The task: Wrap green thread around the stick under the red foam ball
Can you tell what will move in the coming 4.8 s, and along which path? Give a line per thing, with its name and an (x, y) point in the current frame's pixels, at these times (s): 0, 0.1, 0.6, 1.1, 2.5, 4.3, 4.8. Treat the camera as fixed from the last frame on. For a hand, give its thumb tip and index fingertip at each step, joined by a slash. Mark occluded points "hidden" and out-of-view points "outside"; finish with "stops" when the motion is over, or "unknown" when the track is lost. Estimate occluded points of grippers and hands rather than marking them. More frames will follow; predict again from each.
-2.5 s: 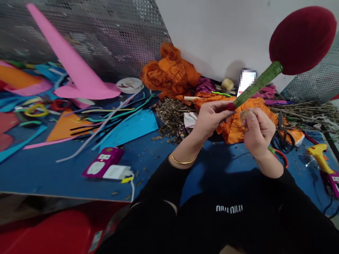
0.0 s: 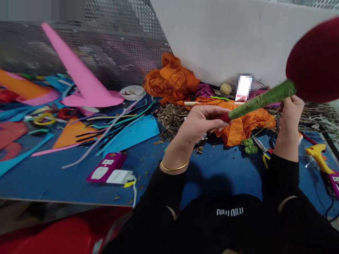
stick with red foam ball: (246, 108) (244, 96) (237, 85) (244, 99) (236, 120) (239, 122) (239, 90)
green thread bundle: hidden (249, 144) (247, 145) (245, 145) (248, 143) hidden (257, 144)
left hand: (229, 125)/(232, 114) (226, 121)/(228, 112) (225, 114)/(226, 106) (233, 118)/(232, 111) (232, 125)/(234, 121) (228, 128)/(232, 123) (227, 119)/(225, 114)

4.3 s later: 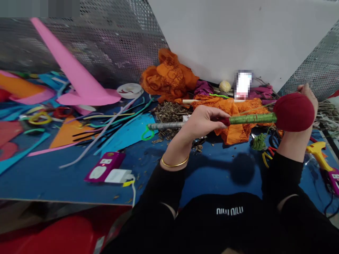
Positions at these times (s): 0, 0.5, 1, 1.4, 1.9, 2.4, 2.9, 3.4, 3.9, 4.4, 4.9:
stick with red foam ball: (238, 120) (238, 86) (234, 80) (244, 96) (245, 100) (243, 98) (236, 113) (240, 109) (235, 95) (238, 116) (239, 120)
green thread bundle: hidden (257, 142) (251, 145) (251, 144) (253, 144) (251, 144) (250, 144) (249, 143) (243, 149) (250, 144) (255, 144)
left hand: (227, 127)/(232, 121) (226, 117)/(224, 111) (224, 109)/(220, 106) (235, 114)/(232, 115) (230, 106)/(229, 115) (234, 114)/(234, 111) (232, 120)/(229, 120) (235, 116)/(231, 118) (227, 110)/(224, 108) (232, 122)/(232, 121) (231, 123)/(233, 120)

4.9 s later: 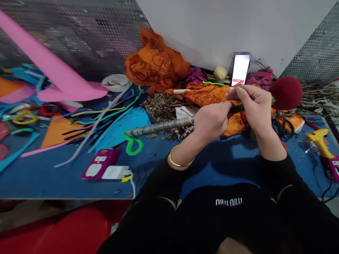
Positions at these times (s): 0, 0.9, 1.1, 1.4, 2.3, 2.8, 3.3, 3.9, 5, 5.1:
stick with red foam ball: (236, 109) (236, 106) (236, 102) (232, 97) (231, 78) (236, 82) (238, 83) (239, 86) stops
green thread bundle: (253, 135) (253, 133) (258, 132) (257, 133) (246, 137) (241, 141) hidden hidden hidden hidden
left hand: (227, 113)/(229, 110) (232, 111)/(232, 109) (227, 106)/(232, 101) (219, 103)/(226, 97) (218, 98)/(221, 86) (226, 99)/(228, 92) (228, 99)/(229, 92) (234, 97)/(231, 97) (234, 101)/(235, 97) (234, 105)/(237, 96)
right hand: (235, 84)/(230, 98) (236, 88)/(229, 96) (257, 82)/(251, 92) (321, 66)/(313, 78) (219, 101)/(222, 108) (239, 88)/(239, 107) (255, 81)/(246, 95) (235, 86)/(232, 90) (237, 85)/(237, 94) (237, 83)/(239, 94)

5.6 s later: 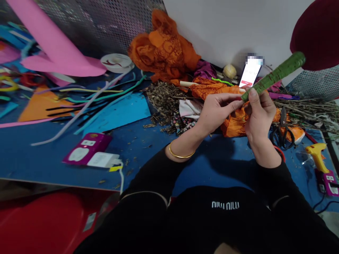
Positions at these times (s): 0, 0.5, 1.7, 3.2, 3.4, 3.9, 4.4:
stick with red foam ball: (255, 89) (255, 89) (253, 86) (247, 105) (247, 112) stops
green thread bundle: hidden hidden (248, 146) (257, 139) (260, 138) stops
left hand: (247, 101)/(246, 101) (244, 105)/(244, 104) (239, 93)/(242, 96) (237, 108)/(243, 105) (242, 109)/(242, 113) (237, 115)/(240, 112) (238, 116)/(238, 115)
right hand: (251, 88)/(249, 99) (251, 88)/(248, 98) (239, 95)/(241, 88) (268, 93)/(254, 92) (278, 85)/(265, 86) (270, 92)/(259, 89) (261, 99)/(251, 97)

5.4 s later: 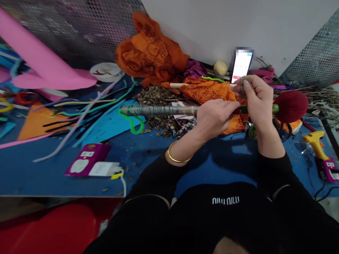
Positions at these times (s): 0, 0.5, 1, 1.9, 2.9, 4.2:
stick with red foam ball: (237, 110) (228, 97) (235, 96) (229, 57) (240, 75) (238, 86)
green thread bundle: (253, 131) (254, 130) (251, 132) (245, 136) (249, 136) (246, 136)
left hand: (234, 111)/(239, 107) (222, 101)/(227, 96) (216, 105)/(222, 97) (217, 88)/(213, 88) (224, 87)/(224, 98) (228, 101)/(226, 98)
right hand: (242, 80)/(235, 84) (268, 72)/(262, 85) unknown

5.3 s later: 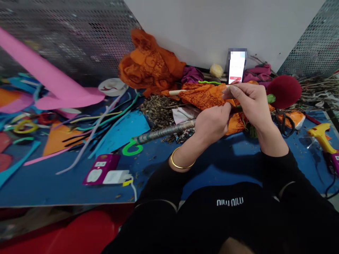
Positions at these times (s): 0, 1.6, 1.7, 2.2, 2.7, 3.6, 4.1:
stick with red foam ball: (235, 109) (236, 99) (238, 89) (220, 68) (230, 80) (231, 82) (235, 103)
green thread bundle: (252, 131) (256, 129) (256, 129) (246, 134) (238, 136) (238, 137) (246, 132)
left hand: (226, 115)/(227, 111) (219, 109)/(223, 104) (220, 106)/(223, 99) (211, 92)/(212, 86) (224, 102)/(225, 89) (224, 101)/(221, 96) (227, 111)/(231, 107)
right hand: (227, 84)/(224, 96) (293, 65)/(293, 78) (281, 74)/(284, 78) (224, 92)/(225, 104) (239, 80)/(242, 102) (229, 89)/(230, 108) (229, 83)/(223, 95)

